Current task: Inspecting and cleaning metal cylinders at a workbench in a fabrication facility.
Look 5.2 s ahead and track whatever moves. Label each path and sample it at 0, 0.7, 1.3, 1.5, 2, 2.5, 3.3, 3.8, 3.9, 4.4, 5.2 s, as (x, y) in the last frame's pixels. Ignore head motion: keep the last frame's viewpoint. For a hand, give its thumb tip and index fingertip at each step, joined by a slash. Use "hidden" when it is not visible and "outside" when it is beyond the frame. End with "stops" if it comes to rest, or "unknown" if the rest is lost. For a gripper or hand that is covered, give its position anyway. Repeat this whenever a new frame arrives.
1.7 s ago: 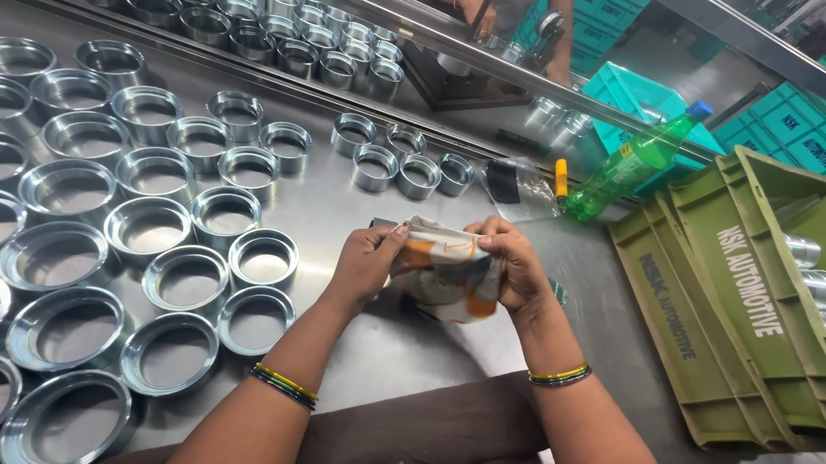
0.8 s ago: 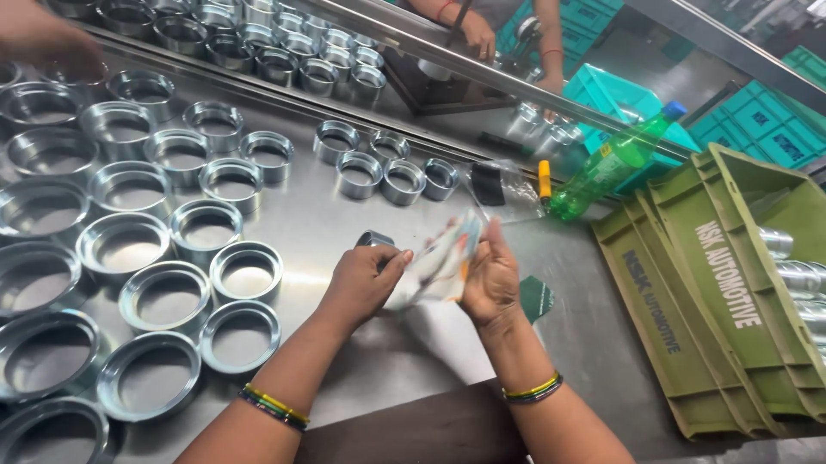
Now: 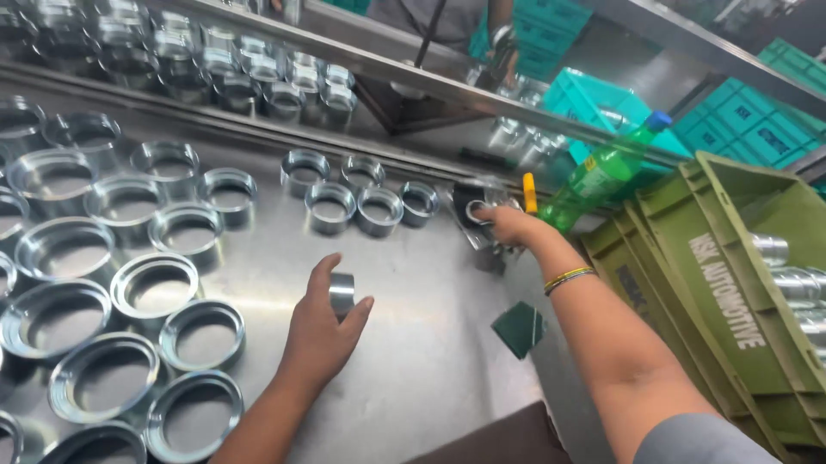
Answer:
patterned wiping cloth: (488, 219) (491, 190) (461, 245) (439, 257) (427, 261) (438, 259) (420, 257) (406, 257) (414, 261) (393, 310) hidden
shiny metal cylinder: (341, 294) (338, 286) (341, 290) (345, 292) (351, 285) (355, 283) (356, 263) (347, 260) (347, 259) (385, 273) (377, 280)
left hand: (372, 303)/(345, 261) (366, 291)/(326, 273) (372, 293)/(340, 283) (375, 293)/(344, 285) (379, 291)/(351, 285) (380, 292)/(360, 290) (352, 300)/(356, 262) (346, 296)/(346, 262) (345, 297)/(345, 263) (374, 313)/(374, 270) (374, 314)/(372, 272)
right hand: (502, 229)/(478, 211) (494, 213)/(477, 198) (459, 258)/(449, 226) (436, 240)/(430, 231) (427, 227)/(424, 227) (461, 211)/(439, 241) (436, 225)/(414, 239) (407, 242)/(395, 246) (410, 240)/(404, 249) (365, 280)/(351, 256) (370, 279)/(361, 253)

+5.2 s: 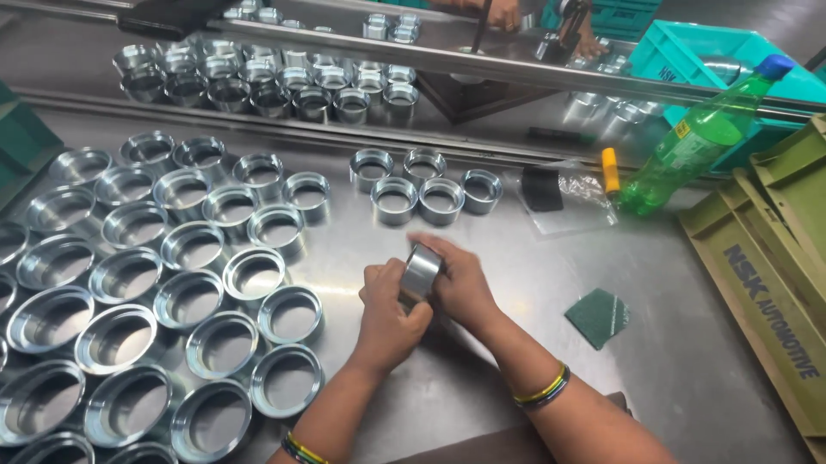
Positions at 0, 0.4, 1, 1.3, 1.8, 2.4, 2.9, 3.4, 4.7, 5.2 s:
patterned wiping cloth: hidden hidden (431, 321) (434, 289) (437, 245) hidden hidden (431, 318) (433, 316) (433, 255)
shiny metal cylinder: (421, 271) (421, 266) (370, 299) (431, 192) (430, 170) stops
shiny metal cylinder: (290, 317) (290, 317) (290, 317) (324, 302) (382, 275) (407, 274) (410, 272) (415, 269) (403, 283) (393, 215)
left hand: (421, 304)/(417, 264) (420, 306)/(416, 271) (324, 236)/(356, 258) (344, 282)/(310, 298) (388, 300)/(381, 270) (409, 309)/(401, 263) (409, 306)/(406, 264) (412, 305)/(403, 252) (369, 263)/(383, 277) (350, 260)/(333, 242)
right hand: (417, 271)/(408, 246) (419, 266)/(410, 236) (404, 292)/(387, 293) (431, 223)/(428, 207) (430, 249)/(424, 215) (422, 269)/(397, 236) (414, 273)/(400, 248) (406, 279)/(394, 265) (395, 301)/(392, 276) (398, 248)/(400, 221)

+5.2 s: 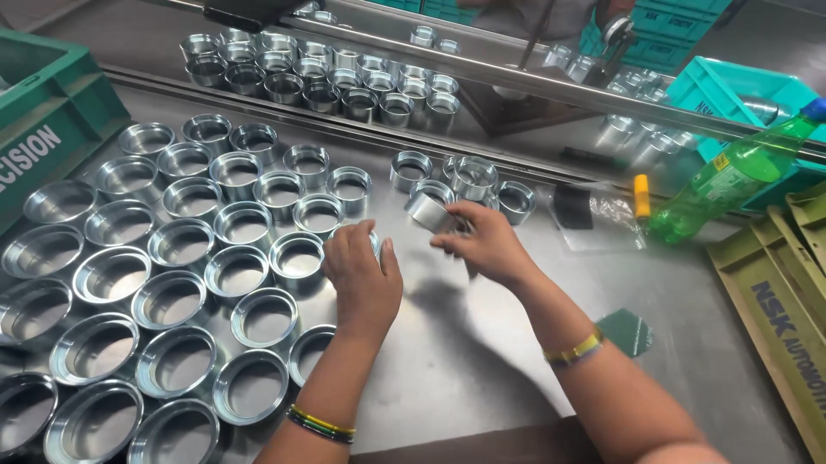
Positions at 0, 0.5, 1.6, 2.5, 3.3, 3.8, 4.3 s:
patterned wiping cloth: (466, 251) (457, 210) (435, 307) (444, 296) (402, 250) (401, 275) hidden
shiny metal cylinder: (431, 210) (442, 178) stops
shiny metal cylinder: (363, 247) (374, 247) (425, 252) (429, 251) (400, 253) (409, 253) (451, 225)
left hand: (389, 247)/(374, 229) (395, 266)/(384, 258) (422, 287)/(419, 252) (430, 284)/(425, 251) (368, 233)/(391, 236) (377, 235)/(412, 248) (365, 257)/(332, 219)
right hand: (434, 240)/(438, 216) (461, 214)/(451, 184) (412, 265)/(402, 259) (421, 256)/(410, 246) (411, 275)/(412, 223) (417, 276)/(396, 245) (430, 256)/(414, 232)

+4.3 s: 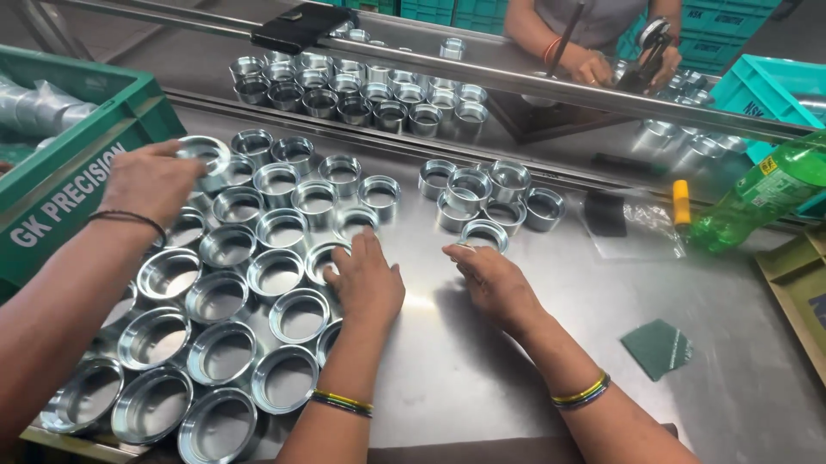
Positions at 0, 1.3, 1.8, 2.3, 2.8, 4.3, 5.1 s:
patterned wiping cloth: hidden hidden hidden hidden (487, 336) (466, 326) hidden
shiny metal cylinder: (356, 227) (463, 272) (465, 263) (453, 265) (441, 295) (541, 271) (541, 271)
shiny metal cylinder: (327, 264) (327, 264) (327, 264) (327, 264) (342, 278) (463, 274) (466, 267)
left hand: (398, 271)/(367, 235) (462, 304)/(459, 260) (458, 301)/(454, 257) (457, 290)/(455, 265) (417, 244)/(404, 257) (455, 303)/(451, 264) (458, 304)/(454, 264)
right hand: (462, 270)/(446, 247) (471, 267)/(459, 238) (452, 277)/(441, 264) (458, 262)/(451, 234) (448, 314)/(448, 313) (463, 281)/(451, 256) (464, 275)/(450, 252)

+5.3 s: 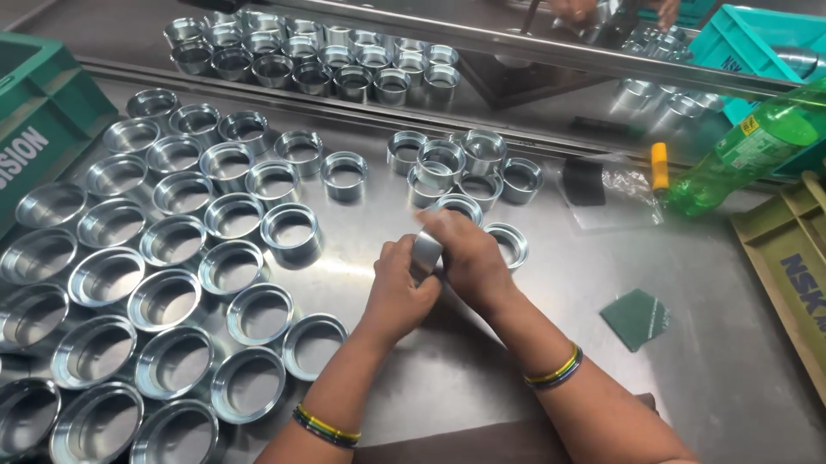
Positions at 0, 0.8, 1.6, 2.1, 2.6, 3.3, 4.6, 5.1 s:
patterned wiping cloth: hidden hidden (435, 294) (442, 293) (449, 291) (448, 305) hidden (484, 288)
shiny metal cylinder: (426, 253) (491, 271) (517, 216) stops
shiny metal cylinder: (289, 232) (329, 243) (430, 247) (434, 247) (438, 244) (439, 245) (387, 261) (402, 247)
left hand: (432, 277)/(425, 243) (369, 257)/(341, 251) (423, 277)/(421, 232) (431, 279)/(426, 243) (432, 280)/(426, 235) (439, 277)/(433, 226) (348, 218)/(411, 211) (358, 216)/(424, 238)
right hand: (434, 251)/(419, 230) (487, 307)/(493, 292) (419, 260)/(407, 244) (453, 243)/(432, 210) (430, 251)/(420, 237) (438, 251)/(426, 228) (401, 246)/(389, 205) (494, 253)/(473, 240)

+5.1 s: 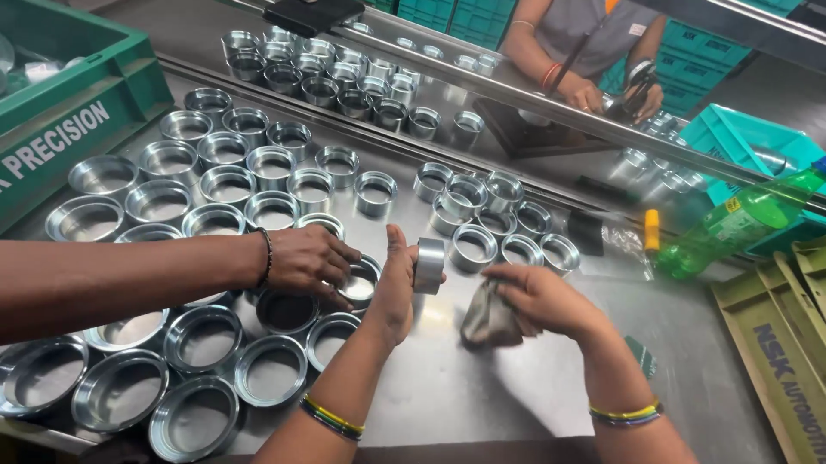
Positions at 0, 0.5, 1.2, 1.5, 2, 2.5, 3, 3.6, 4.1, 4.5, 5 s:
patterned wiping cloth: (489, 316) (503, 362) stops
green scouring pad: (640, 356) (610, 341) (524, 298) (495, 315) hidden hidden hidden hidden hidden hidden hidden
shiny metal cylinder: (429, 266) (433, 263) (480, 319) (472, 324) (473, 328) (473, 331) (474, 334) (475, 321) (473, 317) (473, 306) (473, 292)
left hand: (386, 233)/(441, 262) (460, 279)/(447, 273) (474, 340)/(485, 324) (483, 332)/(490, 320) (469, 340)/(481, 313) (465, 338)/(471, 306) (482, 348)/(482, 319) (475, 330)/(476, 320) (470, 331)/(475, 302) (481, 325)/(473, 301) (471, 318)/(488, 303)
right hand: (504, 284)/(483, 271) (599, 353)/(606, 308) (506, 277)/(510, 275) (473, 277)/(465, 279) (460, 291)/(455, 281) (469, 276)/(463, 267) (456, 303)/(462, 281) (479, 247)/(471, 274) (481, 250)/(474, 269) (451, 288)/(459, 281) (550, 262)/(560, 275)

